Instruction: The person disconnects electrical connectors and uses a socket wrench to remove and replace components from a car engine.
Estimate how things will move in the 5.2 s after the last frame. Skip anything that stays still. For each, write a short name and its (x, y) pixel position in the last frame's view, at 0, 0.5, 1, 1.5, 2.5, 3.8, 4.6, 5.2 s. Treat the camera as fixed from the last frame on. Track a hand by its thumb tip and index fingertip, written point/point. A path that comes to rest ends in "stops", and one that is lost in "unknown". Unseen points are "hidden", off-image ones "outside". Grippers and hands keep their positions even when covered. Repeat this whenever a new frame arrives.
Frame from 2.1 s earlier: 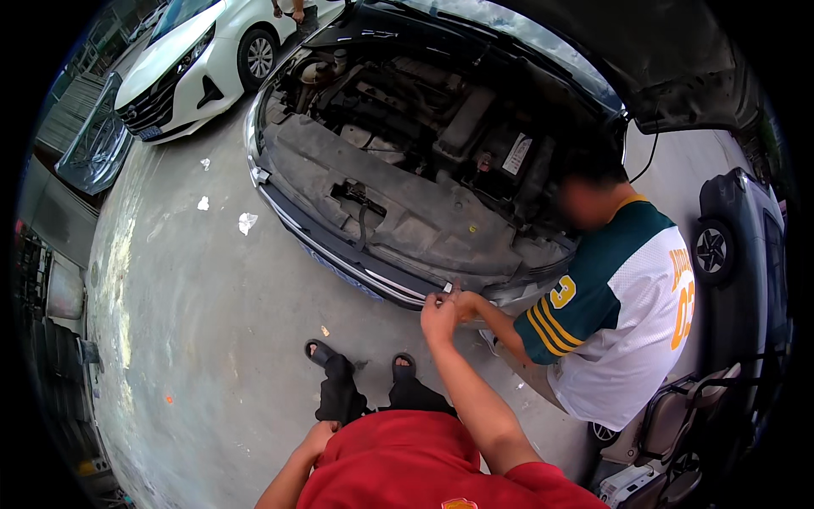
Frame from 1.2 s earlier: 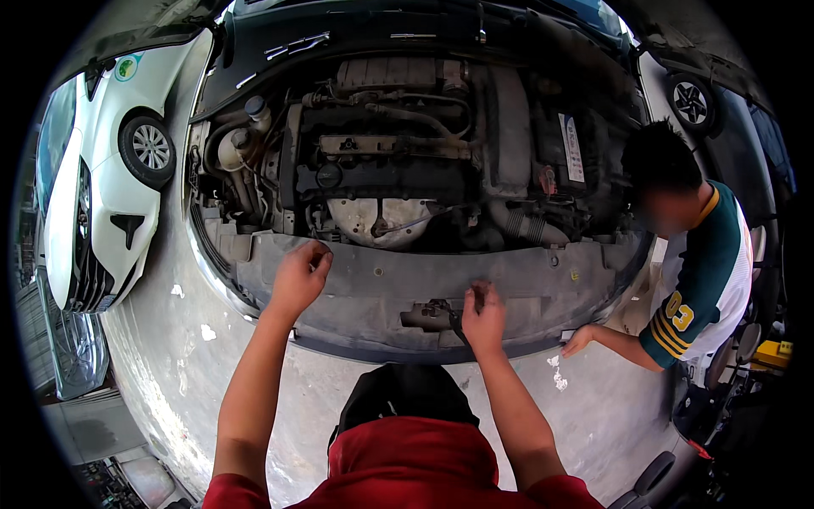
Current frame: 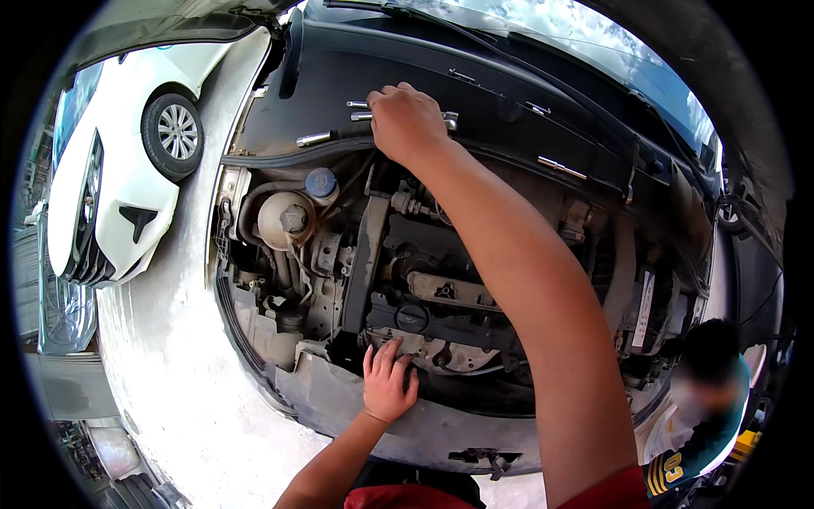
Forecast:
left hand: (414, 371)/(411, 356) (425, 394)/(429, 380) (424, 366)/(416, 370) (418, 364)/(408, 372) (418, 363)/(409, 370) (418, 369)/(408, 374) (406, 366)/(395, 372) (396, 352)/(385, 357)
right hand: (376, 117)/(378, 109) (490, 203)/(489, 191) (631, 253)/(639, 242) (623, 201)/(626, 193) (557, 400)/(574, 388) (553, 190)/(560, 163) (632, 196)/(666, 213) (624, 182)/(661, 199)

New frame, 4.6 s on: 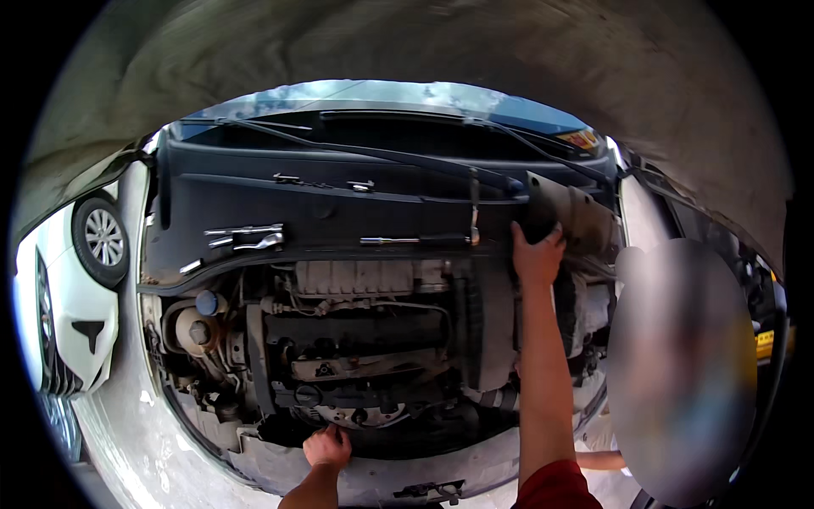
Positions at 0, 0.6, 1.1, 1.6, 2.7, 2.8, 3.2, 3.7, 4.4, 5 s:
hook pick tool with dark handle: hidden hidden hidden hidden hidden hidden hidden (549, 384) (463, 381) (465, 379)
curved brown metal heat shield: (568, 214) (586, 223) (577, 217) (613, 198) (573, 216) (573, 216) (573, 216) (573, 216) hidden hidden
right hand: (515, 224)/(563, 224) (502, 212)/(552, 213) (508, 223)/(554, 220) (599, 212)/(619, 214) (631, 275)/(634, 269) (633, 269)/(634, 261) (640, 266)/(638, 255) (547, 398)/(545, 389) (461, 385)/(472, 378) (463, 380)/(470, 375)

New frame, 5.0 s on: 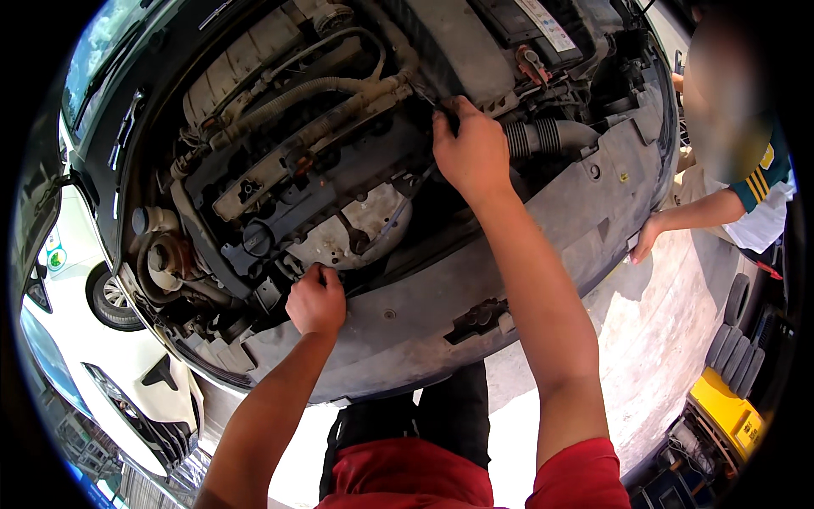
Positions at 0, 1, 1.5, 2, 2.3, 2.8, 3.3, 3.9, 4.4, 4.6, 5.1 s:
hook pick tool with dark handle: (445, 115) (437, 110) (427, 109) (433, 110) (434, 114) (441, 121) (439, 117) (435, 108) (418, 112) stops
left hand: (324, 267)/(327, 277) (326, 266)/(328, 278) (325, 267)/(328, 277) (327, 266)/(329, 276) (327, 267)/(329, 279) (327, 267)/(330, 277) (327, 268)/(330, 276) (324, 267)/(329, 274) (232, 206)/(217, 188) (261, 194)/(244, 165) (271, 188)/(259, 161)
right hand: (440, 114)/(451, 108) (432, 112)/(422, 94) (434, 135)/(420, 104) (439, 127)/(428, 102) (444, 132)/(430, 107) (440, 125)/(432, 105) (439, 124)/(428, 111) (441, 129)/(434, 107) (435, 134)/(424, 108) (437, 135)/(418, 103) (428, 135)/(416, 109)

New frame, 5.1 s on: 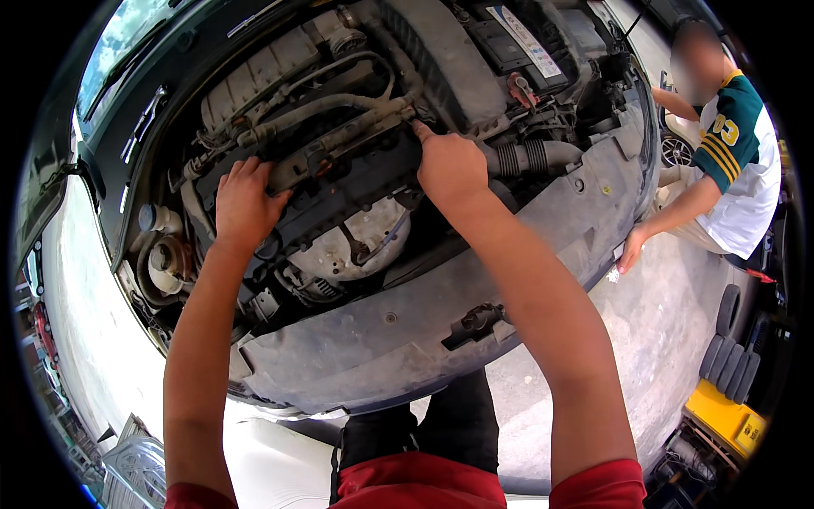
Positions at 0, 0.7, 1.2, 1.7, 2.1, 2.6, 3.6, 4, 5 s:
hook pick tool with dark handle: (424, 131) (444, 129) (482, 191) (525, 223) (529, 191) (418, 32) (405, 30) (410, 22) outside
branched corrugated breather hose: (376, 112) (376, 112) (376, 112) (384, 108) (384, 108) (361, 144) (368, 152) (364, 153) (383, 155)
left hand: (281, 195)/(271, 168) (294, 180)/(281, 156) (423, 157)/(409, 144) (380, 124)/(344, 121) (436, 113)/(427, 106) (383, 49)/(388, 57) (376, 50)/(382, 48) (365, 49)/(372, 50) (390, 44)/(394, 60)
right hand: (430, 153)/(420, 129) (447, 147)/(444, 125) (489, 194)/(487, 192) (529, 227)/(527, 233) (537, 196)/(535, 192) (421, 28)/(414, 21) (413, 25)/(404, 23) (417, 20)/(411, 16) outside

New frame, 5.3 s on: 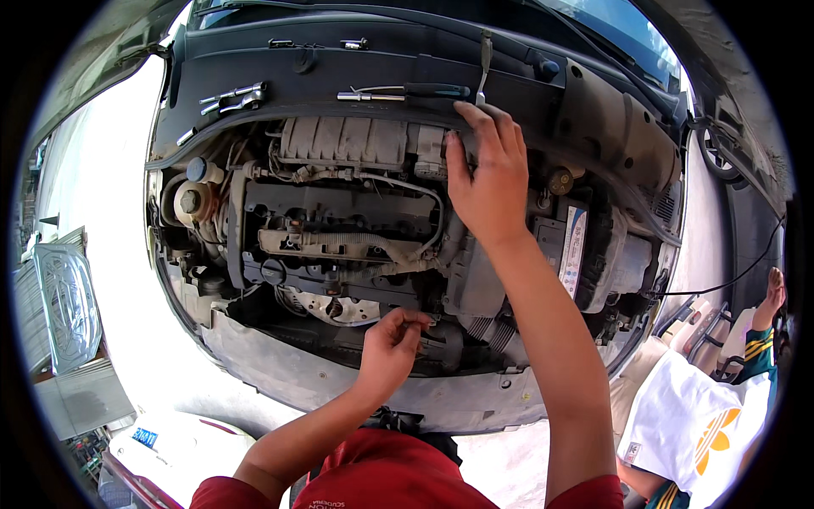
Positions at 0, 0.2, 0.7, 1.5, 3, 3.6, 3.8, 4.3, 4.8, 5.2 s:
hook pick tool with dark handle: (413, 89) (413, 89) (413, 89) (413, 89) (413, 89) (410, 82) (471, 168) (433, 281) (432, 274) (430, 271)
branched corrugated breather hose: (404, 260) (404, 260) (403, 247) (437, 236) (426, 243) (427, 254) (415, 248) (411, 232) (404, 241) (410, 234)
left hand: (419, 331)/(425, 321) (374, 328)/(378, 307) (371, 252)/(380, 232) (418, 243)/(413, 240) (412, 247)/(417, 227) (412, 252)/(416, 237) (404, 253)/(409, 235) (400, 253)/(403, 234) (366, 248)/(378, 232) (318, 230)/(340, 207)
right hand: (457, 135)/(461, 110) (458, 291)/(452, 284) (433, 259)/(444, 250) (455, 243)/(472, 244) (451, 248)/(463, 253) (438, 76)/(429, 59) (458, 189)/(465, 177) (431, 287)/(440, 286) (420, 289)/(436, 283) (422, 283)/(441, 275)

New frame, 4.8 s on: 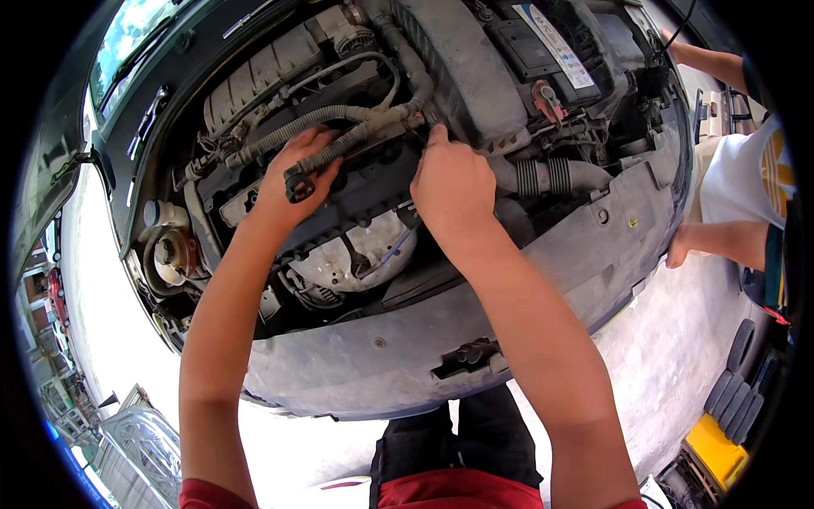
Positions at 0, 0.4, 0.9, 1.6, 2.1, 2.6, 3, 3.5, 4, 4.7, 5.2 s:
hook pick tool with dark handle: (427, 143) (426, 145) (430, 152) (429, 148) (416, 158) (474, 202) (493, 200) (508, 192) (525, 184) (525, 185) (516, 189)
branched corrugated breather hose: (371, 123) (379, 124) (378, 124) (370, 123) (353, 124) (372, 126) (380, 126) (382, 115) stops
left hand: (337, 160)/(340, 135) (287, 189)/(294, 150) (296, 190)/(301, 150) (393, 257)/(399, 219) (367, 159)/(358, 134) (253, 226)/(243, 188) (294, 200)/(288, 161) (279, 182)/(275, 159) (243, 164)/(234, 164) (242, 197)/(254, 202) (251, 202)/(243, 206)
right hand: (427, 168)/(440, 150) (425, 161)/(442, 145) (427, 160)/(440, 153) (423, 164)/(433, 147) (418, 160)/(425, 161) (476, 211)/(483, 196) (487, 209)/(496, 194) (504, 199)/(515, 184) (523, 197)/(536, 181) (523, 197)/(532, 183) (514, 201)/(522, 189)

